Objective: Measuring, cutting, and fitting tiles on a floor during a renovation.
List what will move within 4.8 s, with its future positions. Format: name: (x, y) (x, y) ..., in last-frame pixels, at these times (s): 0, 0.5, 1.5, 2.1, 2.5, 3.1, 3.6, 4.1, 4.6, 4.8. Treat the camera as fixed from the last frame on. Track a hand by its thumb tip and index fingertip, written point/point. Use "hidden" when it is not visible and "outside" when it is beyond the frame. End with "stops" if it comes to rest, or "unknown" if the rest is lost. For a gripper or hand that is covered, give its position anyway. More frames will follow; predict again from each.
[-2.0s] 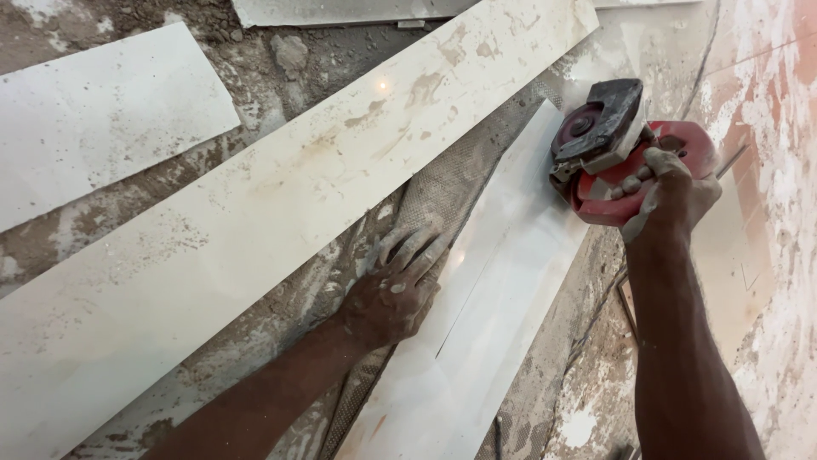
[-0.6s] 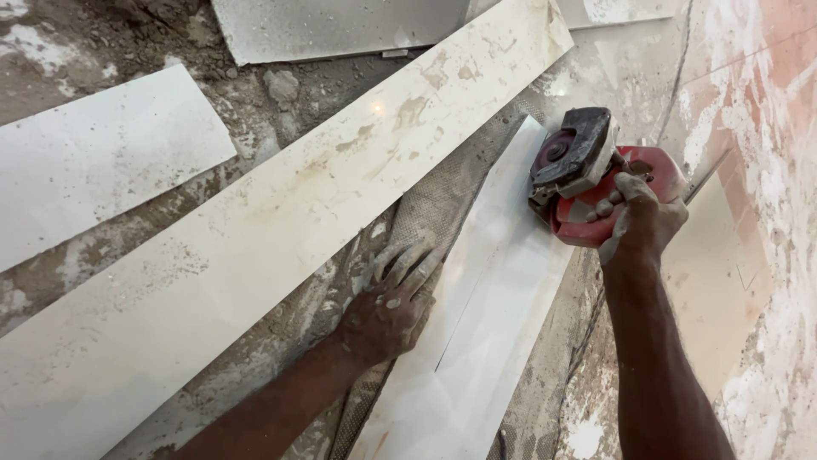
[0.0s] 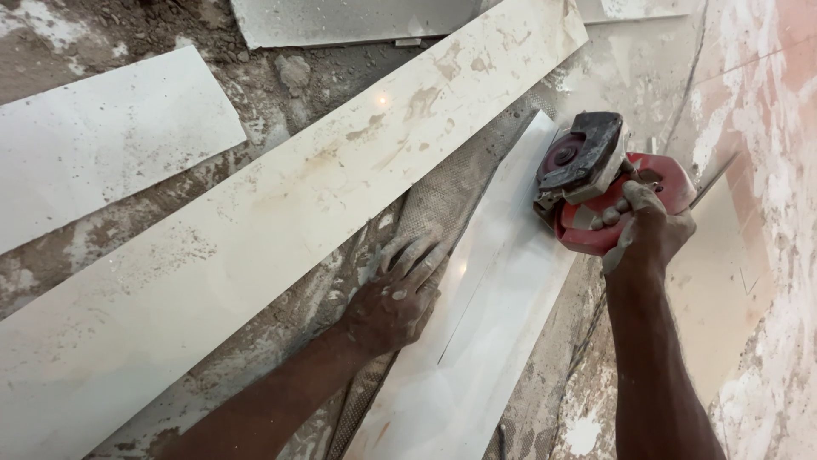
left hand: (434, 297)/(439, 263) (435, 294)/(444, 260) (436, 285)/(441, 252) (440, 284)/(442, 253) (440, 282)/(435, 264) (438, 277)/(437, 252) (441, 275)/(446, 242) (446, 271)/(451, 234) (446, 270)/(447, 244) (447, 271)/(443, 260)
right hand: (632, 184)/(637, 178) (636, 191)/(640, 178) (629, 186)/(633, 177) (622, 194)/(628, 185) (623, 200)/(628, 182) (619, 199)/(626, 182) (617, 201)/(621, 190) (618, 208)/(624, 193) stops

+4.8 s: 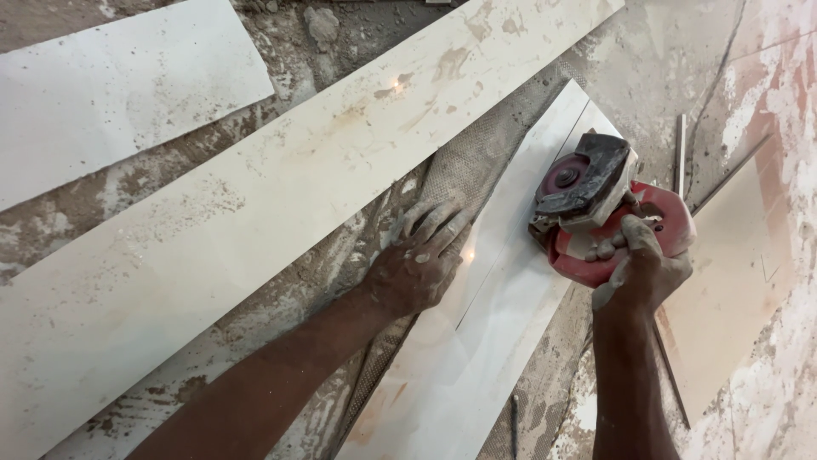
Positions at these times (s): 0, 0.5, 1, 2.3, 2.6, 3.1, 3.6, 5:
left hand: (453, 267)/(449, 257) (458, 263)/(464, 237) (461, 258)/(471, 230) (461, 259)/(462, 244) (464, 255)/(457, 243) (465, 251)/(473, 215) stops
right hand: (633, 221)/(640, 208) (636, 221)/(645, 205) (641, 225)/(649, 204) (632, 237)/(639, 223) (630, 242)/(639, 225) (627, 244)/(641, 227) (622, 249)/(636, 229) (612, 269)/(623, 252)

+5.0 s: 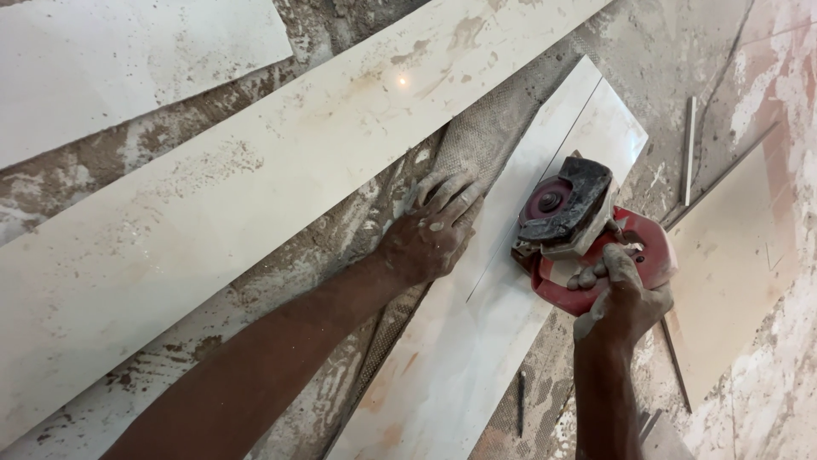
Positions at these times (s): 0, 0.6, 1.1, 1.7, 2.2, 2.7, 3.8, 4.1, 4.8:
right hand: (617, 250)/(629, 233) (611, 252)/(624, 233) (609, 259)/(617, 243) (614, 252)/(620, 240) (606, 254)/(616, 230) (605, 252)/(615, 226) (599, 260)/(611, 237) (596, 260)/(607, 248) (593, 263)/(603, 236)

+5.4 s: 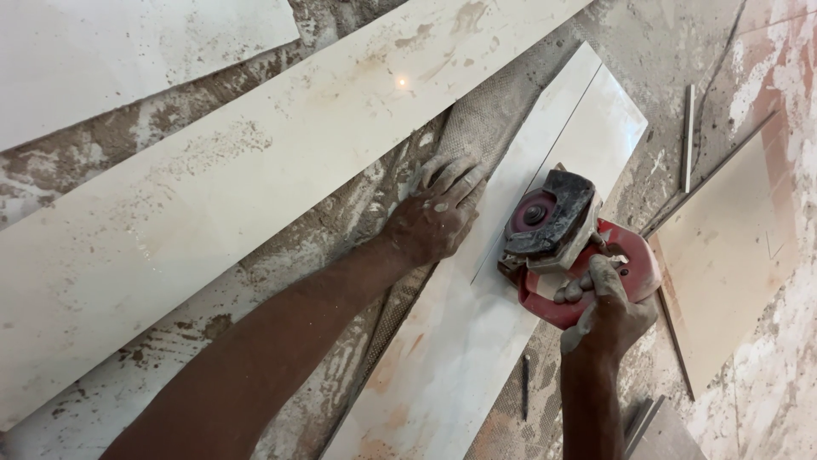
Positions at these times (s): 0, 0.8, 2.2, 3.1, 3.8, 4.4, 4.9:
right hand: (600, 261)/(611, 242) (601, 266)/(612, 248) (586, 274)/(599, 258) (583, 281)/(601, 256) (580, 286)/(596, 259) (578, 291)/(594, 264) (575, 294)/(588, 276)

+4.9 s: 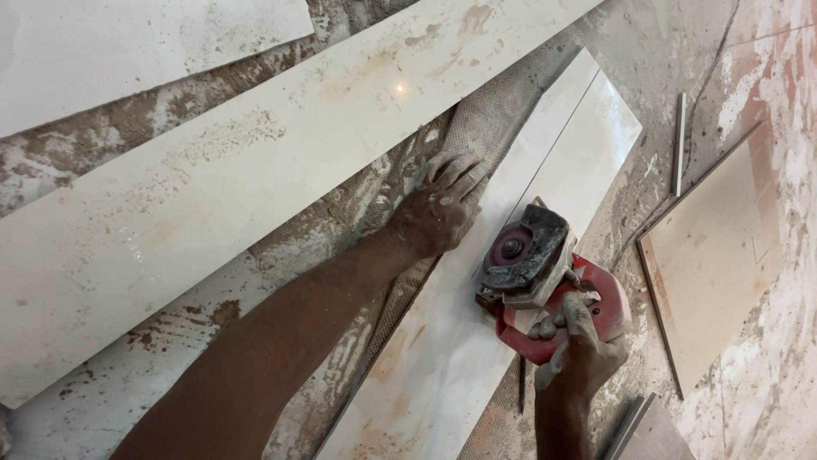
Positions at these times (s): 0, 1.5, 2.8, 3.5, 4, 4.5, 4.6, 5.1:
left hand: (474, 214)/(478, 189) (476, 216)/(474, 202) (467, 216)/(456, 215) (463, 217)/(469, 202) (436, 217)/(441, 207) (407, 236)/(425, 221) (394, 251)/(413, 234) outside
right hand: (573, 298)/(585, 282) (564, 311)/(580, 291) (559, 316)/(573, 290) (570, 316)/(573, 309) unknown

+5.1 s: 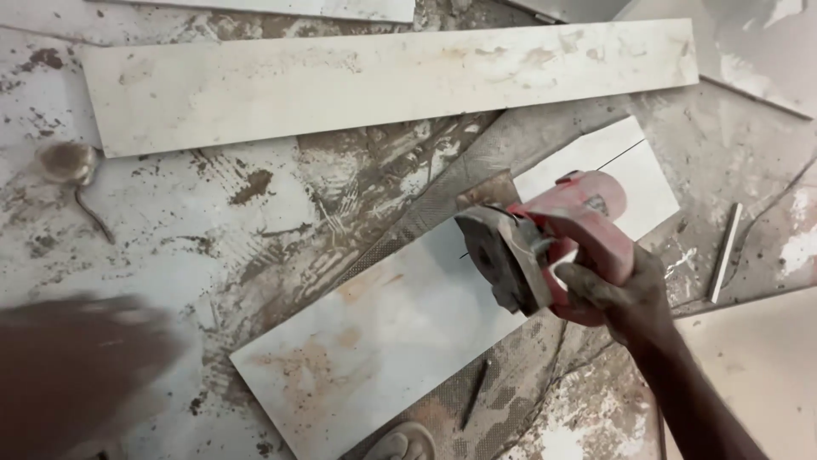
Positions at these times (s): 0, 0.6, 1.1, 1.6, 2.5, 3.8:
left hand: (153, 385)/(166, 345) (295, 327)/(275, 318) (299, 329)/(279, 320) (299, 326)/(282, 313) (304, 322)/(291, 303) (303, 316)/(292, 297)
right hand: (570, 271)/(566, 228) (532, 222)/(536, 191) (530, 219)/(534, 195) (528, 215)/(532, 190) (534, 213)/(537, 190) (529, 229)/(529, 193)

